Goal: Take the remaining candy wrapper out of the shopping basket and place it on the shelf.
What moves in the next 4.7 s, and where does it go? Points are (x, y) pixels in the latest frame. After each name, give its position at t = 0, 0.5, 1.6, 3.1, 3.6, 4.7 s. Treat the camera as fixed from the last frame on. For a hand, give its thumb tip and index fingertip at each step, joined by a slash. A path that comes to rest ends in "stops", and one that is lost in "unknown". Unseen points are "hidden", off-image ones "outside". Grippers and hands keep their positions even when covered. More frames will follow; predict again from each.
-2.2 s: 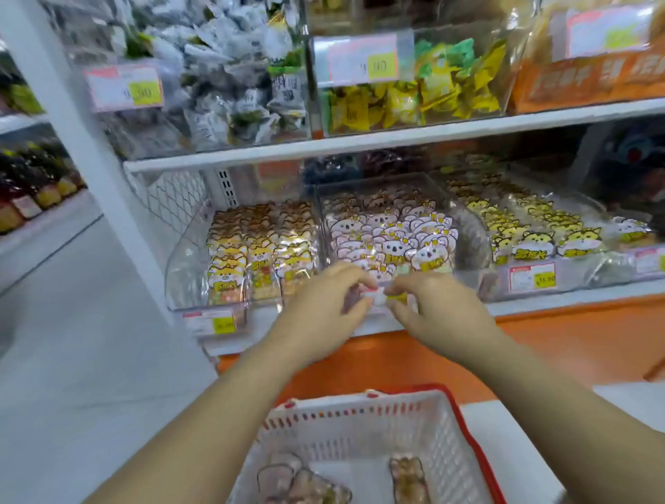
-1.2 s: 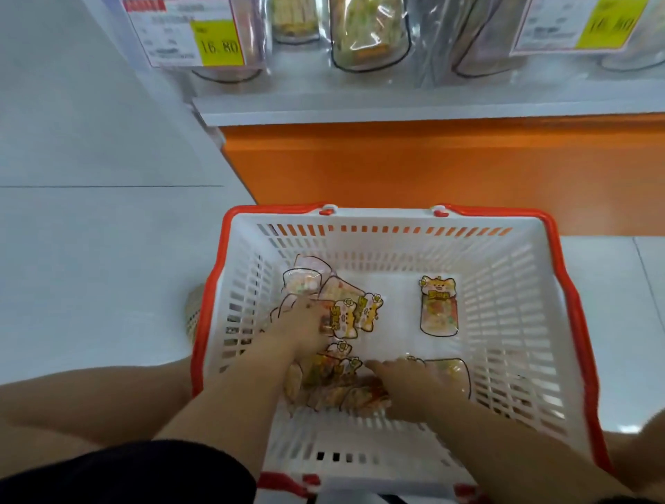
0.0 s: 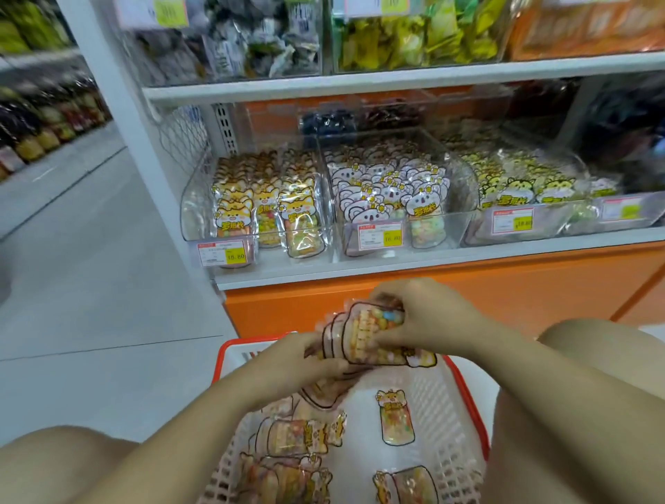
stack of fox candy pouches: (366, 341) (348, 332) (335, 288) (257, 166) (233, 214) (234, 226)
left hand: (354, 365)/(352, 351) (338, 327)/(339, 320) (306, 310)/(291, 268) (262, 196)/(245, 157) (238, 232)/(207, 173) (221, 221)/(225, 199)
right hand: (369, 342)/(375, 311) (336, 310)/(379, 307) (352, 277)/(340, 276) (265, 185)/(263, 159) (242, 237)/(247, 225) (236, 255)/(248, 220)

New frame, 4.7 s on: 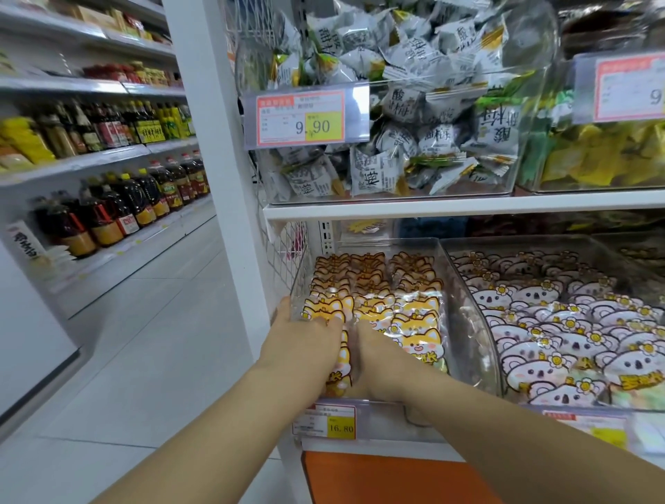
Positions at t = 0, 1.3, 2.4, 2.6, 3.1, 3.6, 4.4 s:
stack of fox candy pouches: (335, 358) (329, 329) (315, 375) stops
left hand: (320, 353)/(327, 320) (335, 380)/(357, 355) outside outside outside outside outside
right hand: (332, 400)/(348, 344) (409, 391)/(408, 395) outside outside outside outside outside

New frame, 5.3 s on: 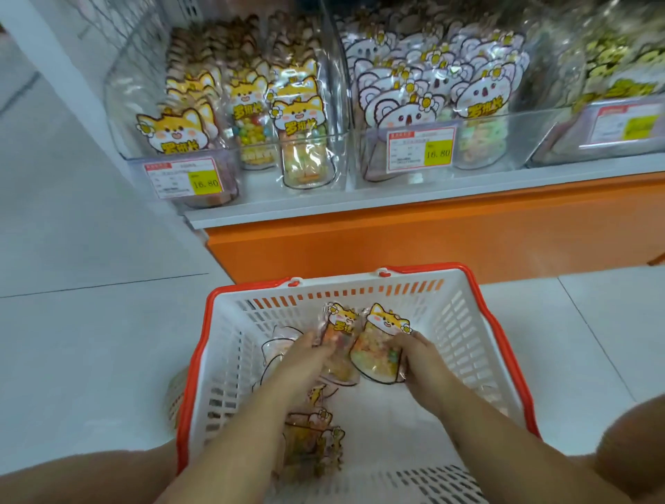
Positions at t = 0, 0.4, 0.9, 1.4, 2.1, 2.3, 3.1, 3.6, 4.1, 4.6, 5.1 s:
fox candy pouch: (382, 343) (361, 303) (262, 35) (254, 111) (259, 120) (262, 119) (276, 144) stops
fox candy pouch: (378, 345) (360, 306) (245, 19) (243, 101) (251, 114) (255, 112) (271, 140) stops
fox candy pouch: (339, 343) (348, 304) (251, 25) (247, 106) (255, 115) (259, 112) (273, 139) stops
left hand: (345, 335)/(342, 337) (362, 304)/(356, 285) (264, 90)/(247, 41) (245, 137)/(233, 94) (246, 121)/(249, 114) (269, 147)/(271, 165) (268, 162)/(271, 97) (256, 152)/(268, 78) (260, 144)/(252, 108) (259, 155)/(262, 100) (263, 132)/(259, 87)
right hand: (383, 346)/(385, 342) (354, 312)/(347, 281) (254, 71)/(274, 11) (269, 138)/(252, 128) (274, 136)/(291, 112) (271, 135)/(292, 120) (300, 131)/(300, 110) (305, 166)/(311, 157) (297, 156)/(295, 151) (291, 163)/(299, 160) (286, 166)/(295, 157)

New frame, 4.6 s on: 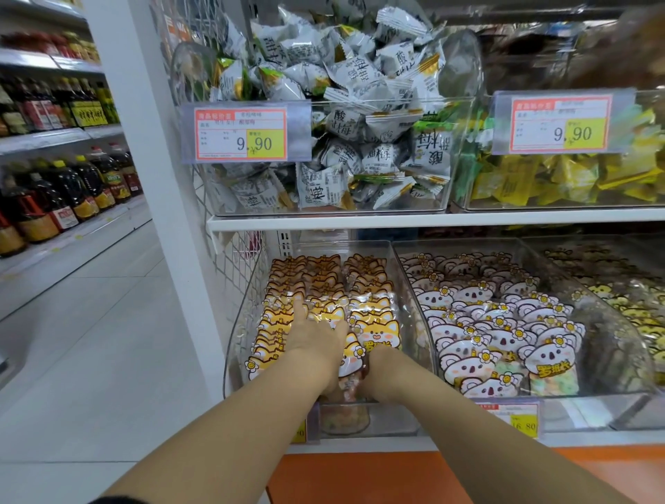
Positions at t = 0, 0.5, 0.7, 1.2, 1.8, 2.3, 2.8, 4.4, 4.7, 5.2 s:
fox candy pouch: (346, 369) (343, 366) (341, 366) (338, 365) (334, 376) (337, 378) (341, 394) hidden hidden hidden
fox candy pouch: (346, 372) (343, 369) (341, 369) (338, 369) (334, 378) (337, 380) (341, 397) (353, 361) (349, 370) (340, 374)
fox candy pouch: (345, 366) (343, 363) (341, 363) (337, 362) (333, 372) (336, 373) (341, 388) hidden hidden hidden
left hand: (331, 374)/(338, 321) (334, 347)/(335, 307) (338, 348)/(339, 306) (330, 374)/(332, 371) (352, 416)/(317, 406) (348, 439)/(333, 406) (319, 449)/(328, 415) (325, 371)/(329, 348) (319, 376)/(330, 365) (326, 386)/(328, 386)
right hand: (360, 386)/(370, 387) (356, 389)/(369, 390) (355, 379)/(367, 390) (349, 373)/(370, 350) (344, 379)/(361, 350) (352, 382)/(370, 357) (402, 399)/(380, 377) (337, 337)/(351, 348) (349, 348)/(346, 334) (350, 386)/(359, 390)

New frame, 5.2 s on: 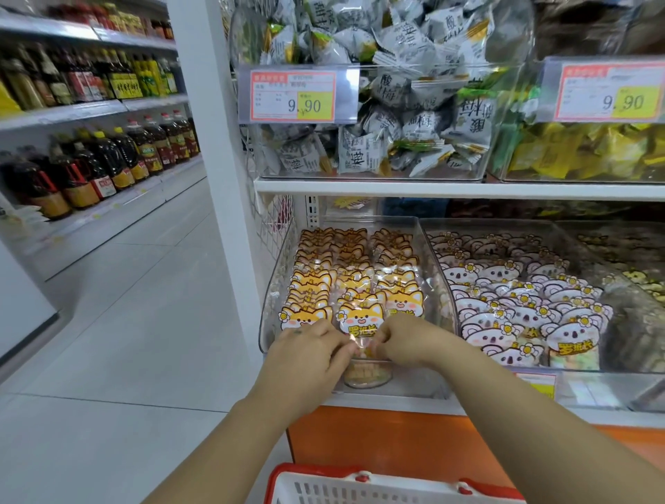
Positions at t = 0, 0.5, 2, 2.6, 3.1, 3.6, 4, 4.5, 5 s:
fox candy pouch: hidden hidden outside outside outside outside outside outside (467, 414)
small bunch of fox candy pouches: hidden hidden outside outside outside outside outside outside (440, 377)
left hand: (352, 342)/(351, 347) (350, 347)/(352, 351) outside outside outside outside outside outside (450, 369)/(431, 348)
right hand: (372, 349)/(379, 354) (380, 348)/(380, 355) outside outside outside outside outside outside/(529, 480) (484, 343)/(479, 307)

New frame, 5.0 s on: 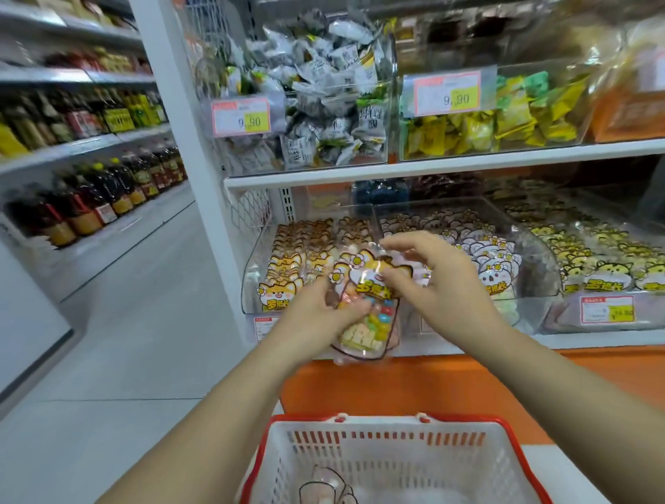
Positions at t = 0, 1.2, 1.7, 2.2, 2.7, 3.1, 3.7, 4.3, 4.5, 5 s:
fox candy pouch: (362, 307) (355, 294) (354, 287) (357, 288) (361, 294) stops
pair of fox candy pouches: outside outside outside outside outside outside outside outside outside (345, 489)
fox candy pouch: outside outside outside outside outside outside outside outside outside (406, 453)
left hand: (368, 294)/(356, 282) (328, 290)/(326, 285) (312, 285)/(320, 278) (305, 277)/(314, 272) (308, 273)/(324, 268) (328, 281)/(340, 277) outside outside outside (346, 454)/(338, 459)
right hand: (389, 273)/(382, 247) (361, 287)/(344, 285) (349, 293)/(340, 301) (361, 294)/(360, 302) (345, 318)/(350, 316) (334, 313)/(342, 315) outside outside outside (427, 421)/(425, 432)

